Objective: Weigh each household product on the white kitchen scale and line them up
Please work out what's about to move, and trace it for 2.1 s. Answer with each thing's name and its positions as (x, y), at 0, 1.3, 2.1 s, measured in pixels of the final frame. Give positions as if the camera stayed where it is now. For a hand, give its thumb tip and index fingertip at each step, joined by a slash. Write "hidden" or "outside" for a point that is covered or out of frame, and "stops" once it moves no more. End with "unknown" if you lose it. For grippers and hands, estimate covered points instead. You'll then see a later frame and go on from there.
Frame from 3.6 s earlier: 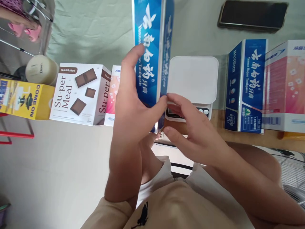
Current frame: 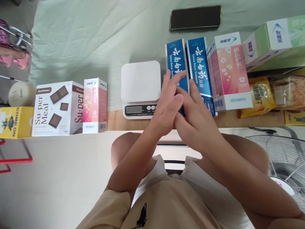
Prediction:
left hand: (176, 89)/(188, 71) (198, 121)/(200, 92) (191, 113)/(198, 95)
right hand: (171, 108)/(169, 88) (216, 118)/(203, 121) (191, 109)/(187, 107)

